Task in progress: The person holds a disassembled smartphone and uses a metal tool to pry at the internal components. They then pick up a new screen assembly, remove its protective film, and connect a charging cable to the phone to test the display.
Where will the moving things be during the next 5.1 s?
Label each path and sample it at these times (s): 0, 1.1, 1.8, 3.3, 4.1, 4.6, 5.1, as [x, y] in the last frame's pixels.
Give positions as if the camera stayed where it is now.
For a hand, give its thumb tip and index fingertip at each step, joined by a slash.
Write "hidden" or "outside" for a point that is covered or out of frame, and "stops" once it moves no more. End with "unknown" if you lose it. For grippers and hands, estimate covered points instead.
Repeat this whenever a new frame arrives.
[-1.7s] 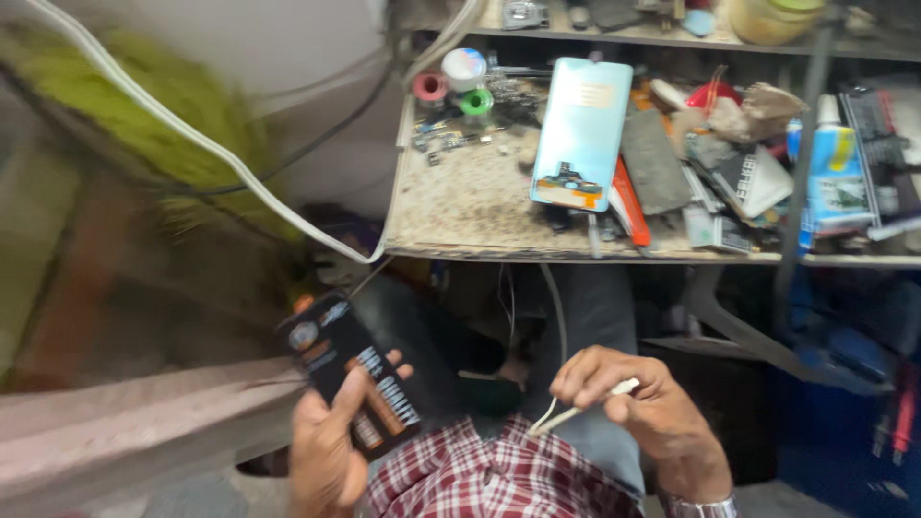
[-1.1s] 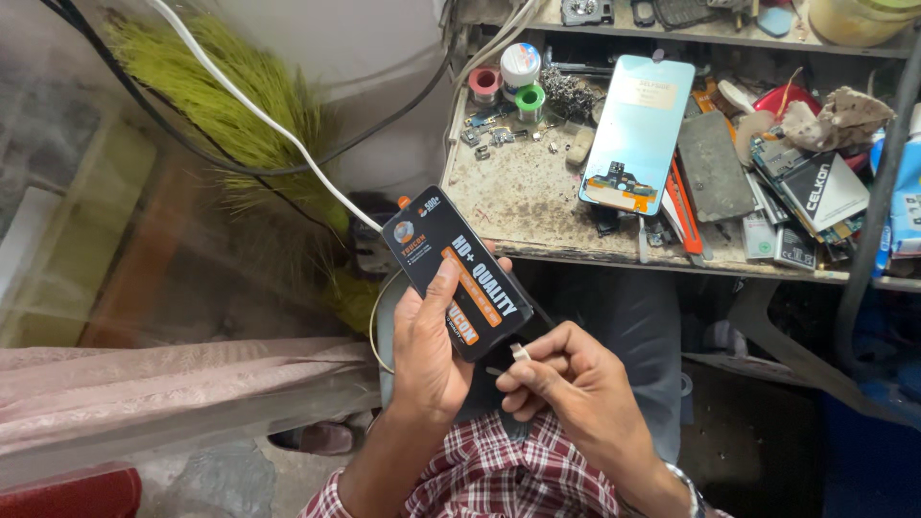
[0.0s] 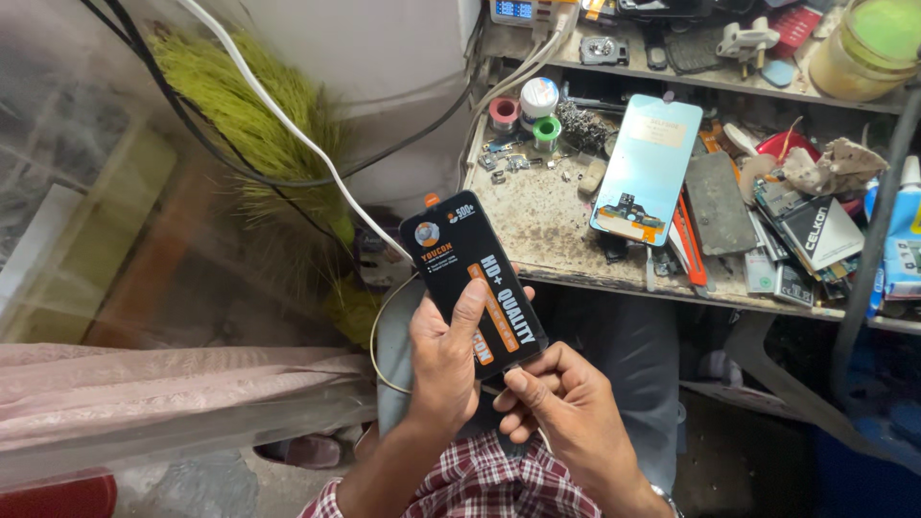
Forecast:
smartphone with black and orange HD+ Quality film: [473, 283] [466, 278] [498, 286] [506, 261] stops
white charging cable: [538, 424] [517, 370] stops
left hand: [474, 283]/[489, 265] [468, 277]/[483, 258] [496, 288]/[510, 277] [488, 293]/[501, 279] [489, 294]/[502, 281] [494, 293]/[505, 284] [493, 289]/[480, 277]
right hand: [523, 373]/[522, 377] [522, 377]/[512, 372] [545, 341]/[532, 331] [599, 313]/[598, 296] [605, 210]/[697, 161] [598, 218]/[693, 167] [651, 189]/[682, 154]

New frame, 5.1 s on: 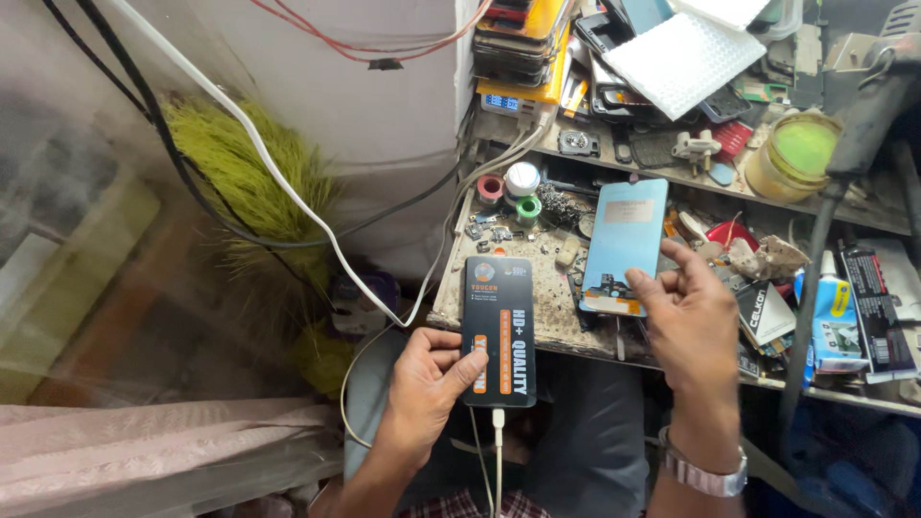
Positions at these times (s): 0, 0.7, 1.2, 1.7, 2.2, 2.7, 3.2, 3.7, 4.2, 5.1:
light blue-backed screen assembly: [625, 246] [706, 289] [677, 340] [663, 390] [681, 404] [697, 416] [742, 421] [766, 431] [753, 420] [803, 399]
bubble wrap sleeve: [682, 63] [682, 63] [682, 63] [682, 63] [682, 63] [682, 63] [682, 63] [764, 49] [755, 61] [764, 94]
left hand: [479, 355]/[465, 340] [472, 342]/[453, 333] [456, 385]/[438, 360] [615, 451]/[621, 436] [626, 462]/[628, 459] [642, 461]/[636, 462] [707, 213]/[685, 176] [731, 124]/[728, 4] [770, 105]/outside [721, 148]/outside
right hand: [629, 271]/[655, 239] [752, 326]/[717, 282] [711, 385]/[714, 334] [661, 451]/[672, 406] [669, 453]/[658, 429] [648, 472]/[648, 451] [694, 447]/[699, 439] [701, 445]/[705, 436] [706, 442]/[711, 432] [757, 433]/[748, 421]

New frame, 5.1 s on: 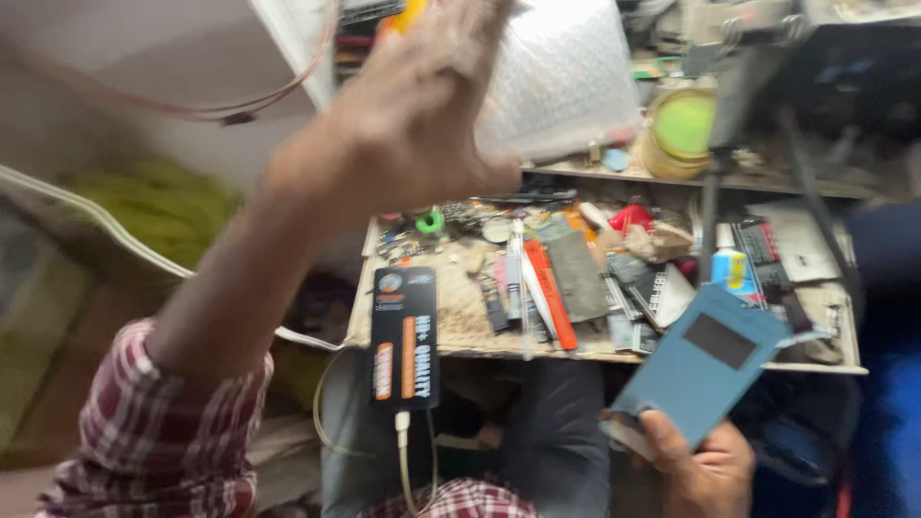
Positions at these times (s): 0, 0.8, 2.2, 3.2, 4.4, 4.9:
light blue-backed screen assembly: [696, 371] [574, 378] [588, 371] [657, 362] [560, 392] [560, 383]
bubble wrap sleeve: [554, 83] [425, 483] [464, 471] [492, 466] [460, 485] [455, 505]
left hand: [509, 153]/outside [394, 505]/[394, 434] [470, 443]/[465, 383] [514, 496]/[550, 452] outside/[525, 450] [462, 513]/[506, 440]
right hand: [650, 415]/[646, 401] [537, 440]/[551, 405] [589, 408]/[596, 394] [647, 394]/[658, 359] [617, 375]/[627, 328] [619, 353]/[629, 320]

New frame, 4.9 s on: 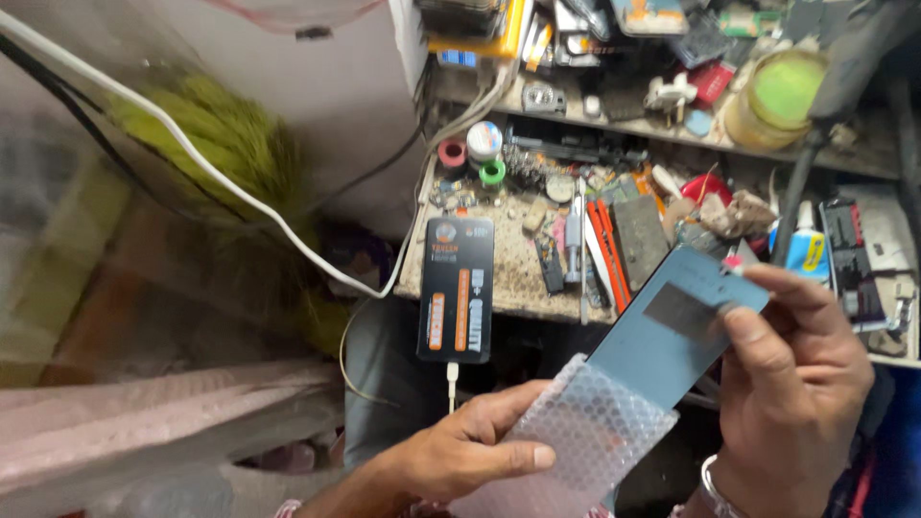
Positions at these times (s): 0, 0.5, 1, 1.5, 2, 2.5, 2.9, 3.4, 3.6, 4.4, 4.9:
smartphone with black and orange HD+ Quality film: [456, 289] [456, 289] [456, 289] [456, 289] [444, 277] [437, 267] [448, 286] [460, 273] [457, 278] [440, 282] [439, 287]
light blue-backed screen assembly: [662, 345] [601, 373] [538, 380] hidden hidden hidden hidden hidden hidden hidden hidden
bubble wrap sleeve: [576, 446] [556, 435] [529, 382] outside outside outside stops
black screen panel with teal back: [651, 11] [651, 11] [651, 11] [651, 11] [651, 11] [651, 11] [651, 11] [651, 11] [651, 11] outside outside
left hand: [551, 458]/[588, 396] [542, 445]/[575, 384] [513, 363]/[528, 303] [405, 327]/[401, 300] [447, 322]/[465, 325] [449, 321]/[466, 317] [458, 328]/[472, 318] [455, 290]/[463, 257] [450, 294]/[455, 260] [437, 304]/[436, 272] [434, 306]/[424, 275]
right hand: [739, 321]/[753, 288] [658, 351]/[661, 337] [567, 441]/[547, 362] outside outside [585, 257]/[590, 221] [495, 314]/[485, 294] [493, 297]/[485, 275] [598, 173]/[618, 147] [700, 7]/outside outside

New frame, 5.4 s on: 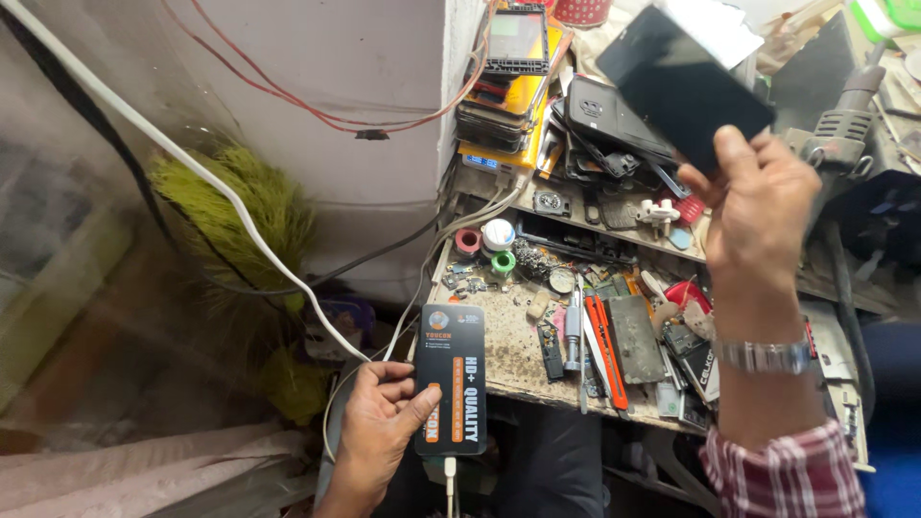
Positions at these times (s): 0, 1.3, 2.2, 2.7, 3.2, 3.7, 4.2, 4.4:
smartphone with black and orange HD+ Quality film: [450, 380] [455, 375] [458, 376] [457, 375] [463, 343] stops
black screen panel with teal back: [685, 89] [571, 342] [576, 345] [570, 351] [568, 357] [547, 372] [545, 384] [547, 375]
left hand: [431, 393]/[409, 366] [431, 393]/[397, 374] [431, 396]/[400, 375] [420, 400]/[394, 379] [410, 409]/[373, 379] [498, 399]/[487, 362] [497, 372]/[500, 387] [500, 384]/[498, 388]
right hand: [724, 119]/[718, 139] [580, 412]/[572, 374] [577, 415]/[570, 376] [577, 421]/[571, 380] [575, 427]/[567, 384] [557, 446]/[547, 400] [559, 459]/[549, 412] [574, 447]/[560, 410]

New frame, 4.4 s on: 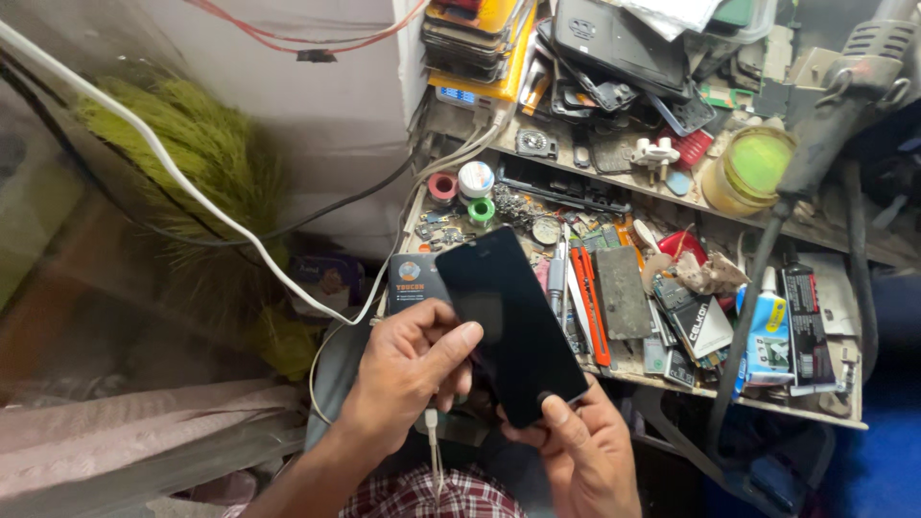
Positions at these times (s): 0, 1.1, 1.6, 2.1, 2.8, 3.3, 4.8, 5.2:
black screen panel with teal back: [511, 325] [436, 389] [441, 400] [448, 424] [447, 429] [446, 436] [434, 333] [444, 322]
left hand: [473, 335]/[473, 340] [475, 443]/[472, 330] [475, 453]/[491, 349] [478, 463]/[494, 368] [477, 473]/[496, 379] [476, 488]/[483, 379] [436, 392]/[458, 354] [434, 370]/[413, 395]
right hand: [553, 401]/[543, 363] [533, 372]/[541, 344] [531, 371]/[532, 351] [544, 376]/[540, 360] [547, 384]/[542, 371] [543, 381]/[538, 375] [540, 363]/[524, 342] [539, 366]/[524, 347]

